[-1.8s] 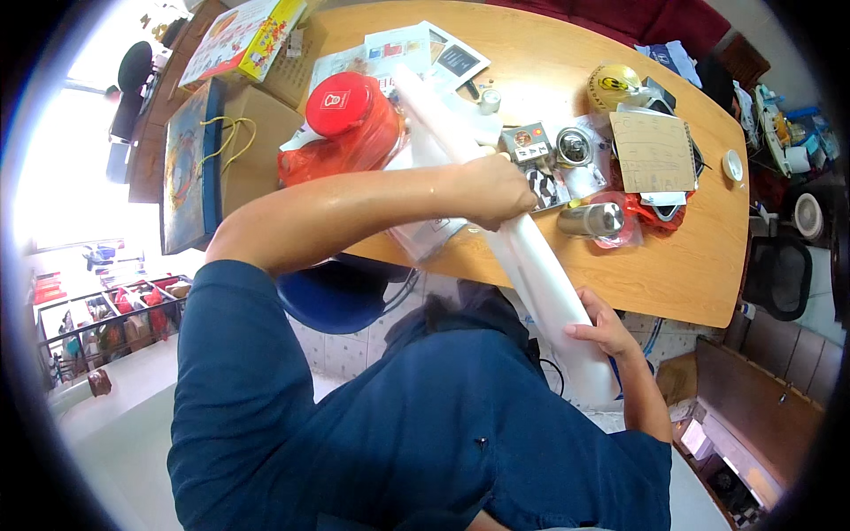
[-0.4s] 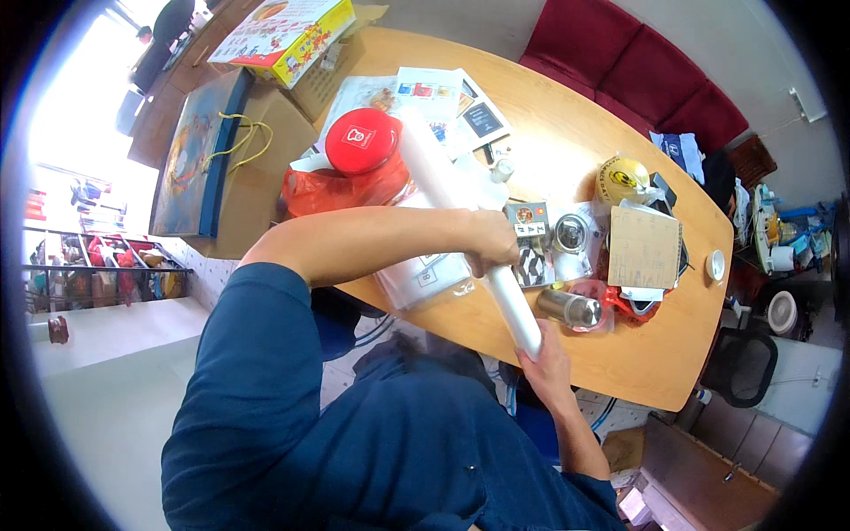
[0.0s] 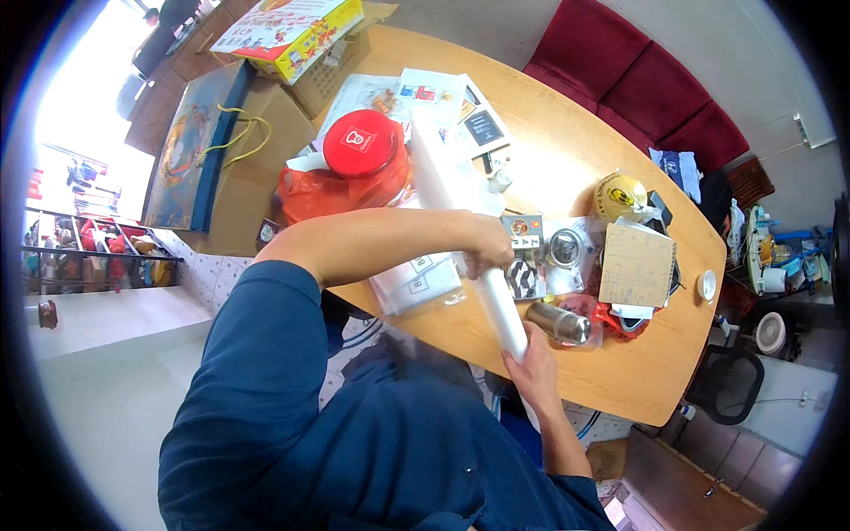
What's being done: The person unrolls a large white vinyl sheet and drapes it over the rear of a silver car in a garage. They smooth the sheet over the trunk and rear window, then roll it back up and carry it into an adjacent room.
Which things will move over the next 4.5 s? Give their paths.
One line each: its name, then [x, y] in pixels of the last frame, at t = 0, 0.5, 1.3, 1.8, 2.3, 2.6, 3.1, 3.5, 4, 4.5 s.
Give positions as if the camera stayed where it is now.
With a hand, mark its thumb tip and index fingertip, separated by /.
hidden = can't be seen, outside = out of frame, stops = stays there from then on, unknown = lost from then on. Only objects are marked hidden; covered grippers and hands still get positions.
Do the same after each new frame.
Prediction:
white roll of film: [467, 228] [466, 210] [389, 113] [400, 120] [466, 171] [466, 171] [466, 171] [466, 171] hidden hidden
left hand: [469, 270]/[488, 268] [469, 261]/[489, 258] [355, 404]/[347, 397] [351, 415]/[345, 406] [357, 423]/[353, 411] [408, 486]/[415, 474] unknown
right hand: [505, 356]/[522, 330] [508, 333]/[526, 306] [443, 166]/[445, 153] [446, 184]/[461, 153] [456, 418]/[462, 410] [443, 495]/[447, 492] [460, 510]/[462, 507] [495, 521]/[495, 518] [531, 521]/[530, 519] [626, 510]/[625, 508]

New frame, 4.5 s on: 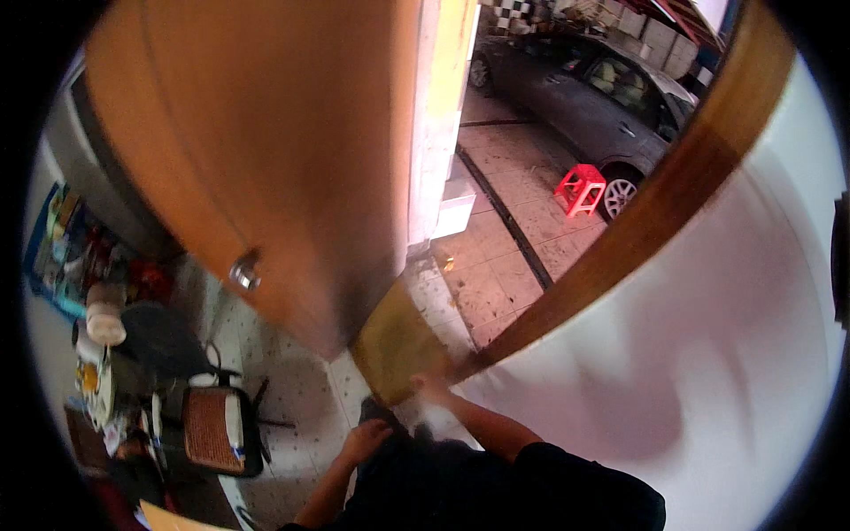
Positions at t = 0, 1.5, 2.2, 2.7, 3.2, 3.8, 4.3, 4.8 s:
large white vinyl sheet: [644, 64] [644, 64] [644, 64] [644, 64] [644, 64] [644, 64] [644, 64] [617, 52]
left hand: [391, 432]/[383, 425] [526, 183]/[524, 185] [540, 139]/[535, 141] [514, 150]/[514, 152] [517, 114]/[516, 117] [536, 90]/[537, 92] [548, 80]/[547, 80] [542, 79]/[541, 80]
right hand: [414, 386]/[415, 384] [545, 282]/[544, 284] [585, 225]/[582, 227] [581, 149]/[580, 149] [591, 145]/[586, 150] [586, 81]/[586, 82] [591, 36]/[592, 33] [579, 37]/[581, 36]

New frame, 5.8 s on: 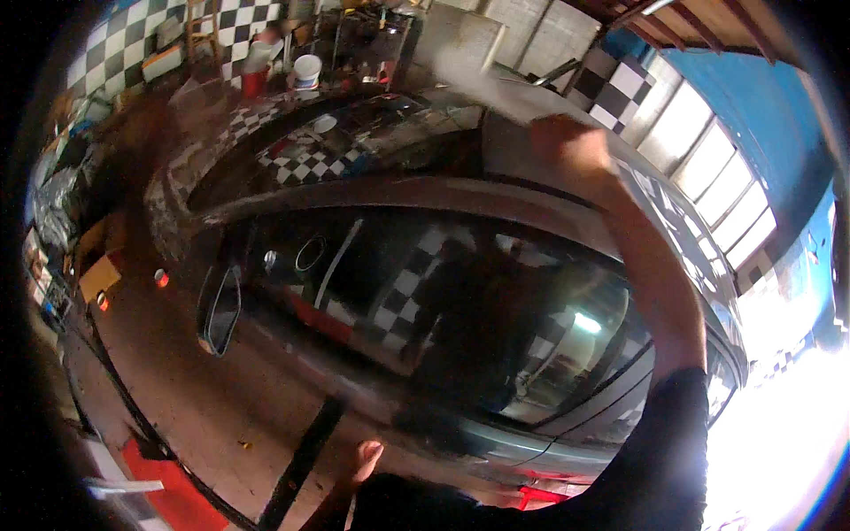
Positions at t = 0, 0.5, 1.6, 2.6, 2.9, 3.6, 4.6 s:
large white vinyl sheet: [618, 153] [595, 164] stops
left hand: [380, 447]/[378, 447] [391, 453]/[388, 450] [403, 484]/[399, 483] [390, 502]/[387, 497] [436, 530]/[431, 525] outside [605, 518]/[602, 513]
right hand: [542, 137]/[540, 133] [513, 386]/[507, 374] [546, 461]/[548, 452] outside outside outside outside

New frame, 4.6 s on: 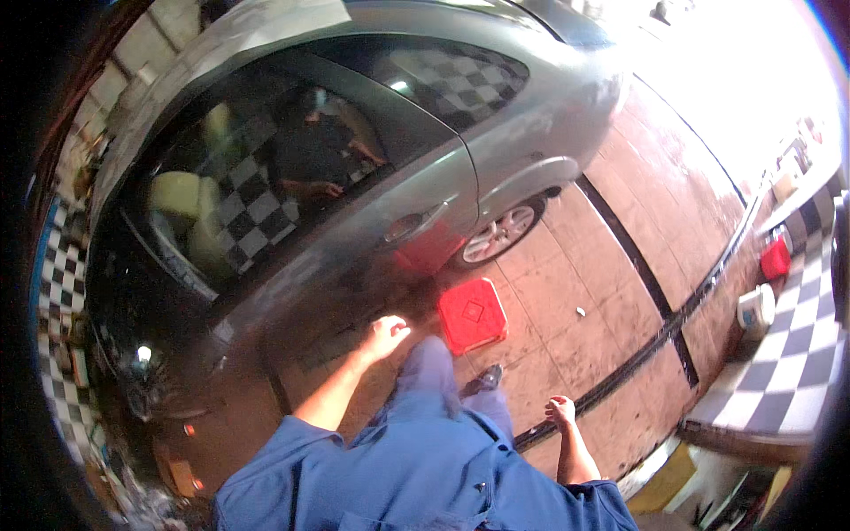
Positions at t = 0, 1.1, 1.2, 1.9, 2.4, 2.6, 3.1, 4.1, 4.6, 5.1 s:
large white vinyl sheet: [193, 56] [193, 56] [193, 56] [221, 12] [201, 5] [201, 22] [183, 36] [197, 14] outside [202, 0]
left hand: [407, 331]/[402, 326] [307, 38]/[297, 17] [309, 32]/[300, 9] [323, 27]/[318, 11] [309, 8]/outside [307, 21]/[305, 18] [307, 23]/[305, 11] [276, 23]/[279, 13] stops
right hand: [550, 400]/[550, 397] [500, 114]/[497, 103] [487, 80]/[484, 67] [438, 24]/[446, 7] outside/[370, 13] [349, 7]/[350, 20] outside outside stops

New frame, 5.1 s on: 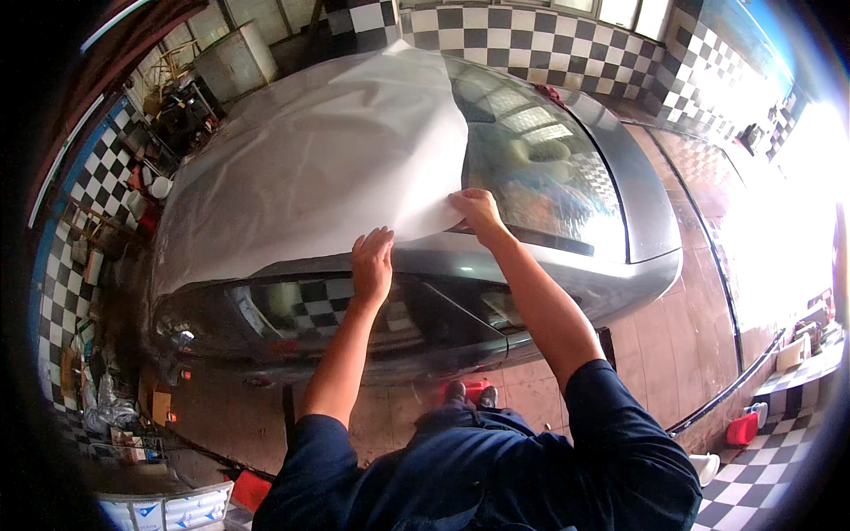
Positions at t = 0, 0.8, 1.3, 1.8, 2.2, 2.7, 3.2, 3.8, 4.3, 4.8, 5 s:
large white vinyl sheet: [319, 162] [264, 190] [262, 189] [259, 191] [262, 194] [266, 200] [275, 182] [244, 140] [241, 149] [255, 178] [251, 186]
left hand: [388, 243]/[390, 234] [380, 238]/[372, 223] [349, 238]/[352, 226] [349, 243]/[353, 230] [319, 257]/[298, 252] [310, 248]/[316, 248] [324, 243]/[330, 243] [219, 162]/[242, 154] [212, 265]/[235, 240] [267, 241]/[273, 239] [272, 245]/[280, 250]
right hand: [452, 198]/[452, 204] [463, 185]/[462, 189] [464, 187]/[463, 189] [467, 195]/[466, 200] [470, 202]/[469, 206] [466, 210]/[469, 218] [457, 210]/[459, 218] [416, 23]/[420, 26] outside [568, 46]/[560, 52] [567, 57]/[563, 62]

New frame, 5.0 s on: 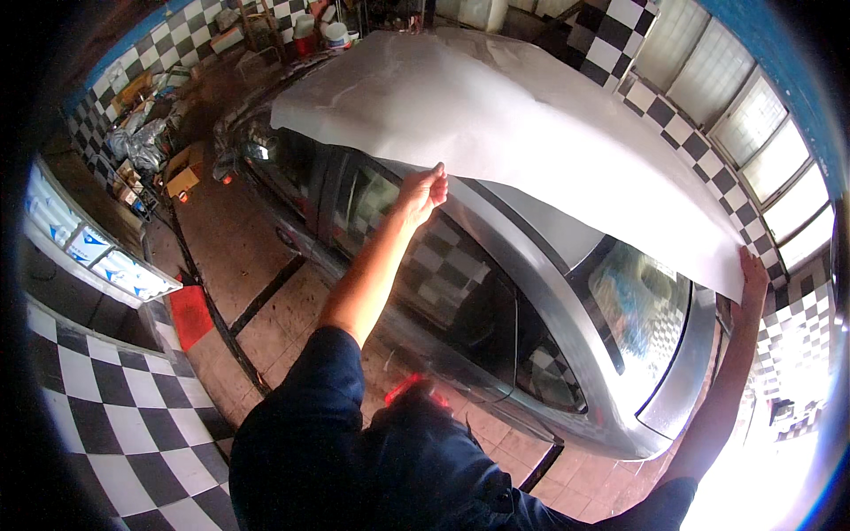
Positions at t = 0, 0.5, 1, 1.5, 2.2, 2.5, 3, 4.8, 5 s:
large white vinyl sheet: [498, 117] [494, 123] [528, 109] [538, 205] [532, 243] [522, 246] [524, 257] [561, 239] [569, 243]
left hand: [441, 165]/[442, 174] [386, 166]/[398, 183] [417, 121]/[422, 119] [428, 239]/[435, 232] [435, 292]/[436, 282] [430, 292]/[438, 292] [434, 298]/[435, 293] [457, 304]/[460, 301] [450, 303]/[453, 302]
right hand: [746, 251]/[739, 249] [730, 266]/[723, 265] [770, 266]/[762, 265] [697, 433]/[693, 435] [642, 453]/[636, 460] [640, 454]/[636, 461] [640, 457]/[636, 463] [645, 457]/[647, 458] [649, 449]/[649, 450]

